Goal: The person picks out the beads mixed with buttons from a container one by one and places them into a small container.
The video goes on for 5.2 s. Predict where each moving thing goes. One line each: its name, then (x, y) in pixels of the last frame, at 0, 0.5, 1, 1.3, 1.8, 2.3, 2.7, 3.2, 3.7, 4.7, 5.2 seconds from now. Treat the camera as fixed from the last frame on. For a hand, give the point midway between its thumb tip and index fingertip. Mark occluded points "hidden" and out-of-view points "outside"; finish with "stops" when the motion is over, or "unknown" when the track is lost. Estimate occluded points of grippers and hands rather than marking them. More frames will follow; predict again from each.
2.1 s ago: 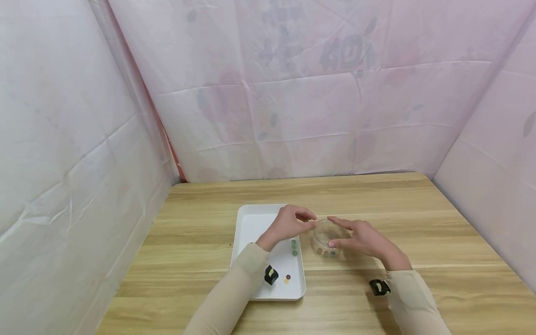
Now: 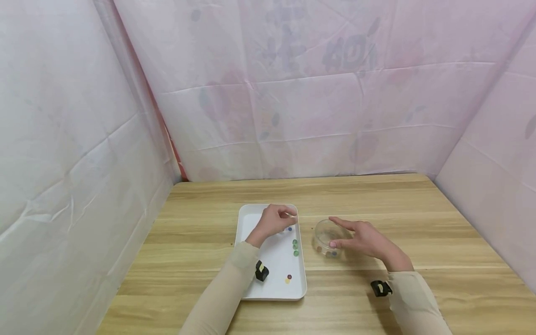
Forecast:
green glass bead: hidden hidden (290, 214) (290, 214) (292, 219) (291, 219) (290, 216) (290, 214) (292, 209) (299, 209) (308, 212)
left hand: (302, 219) (298, 218) (295, 218) (295, 219) (298, 221) (297, 221) (297, 218) (296, 215) (299, 212) (305, 211) (314, 214)

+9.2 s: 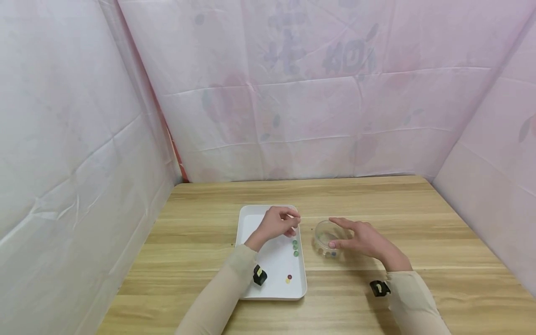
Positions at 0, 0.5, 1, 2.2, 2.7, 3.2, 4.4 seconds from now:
green glass bead: (295, 242) (295, 242) (295, 242) (295, 242) (296, 242) (296, 241) (293, 226)
left hand: (306, 222) (301, 230) (301, 235) (301, 242) (300, 245) (300, 245) (298, 230)

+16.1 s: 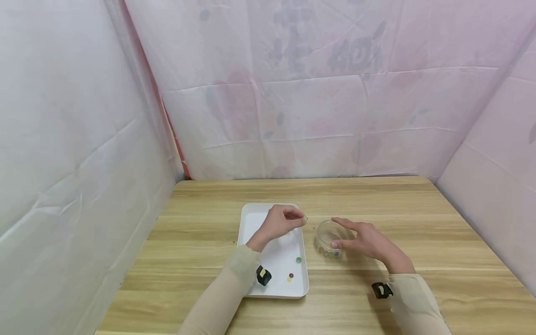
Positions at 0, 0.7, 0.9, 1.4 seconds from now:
green glass bead: (306, 219) (313, 219) (316, 220) (322, 227)
left hand: (311, 222) (319, 221) (322, 222) (330, 229)

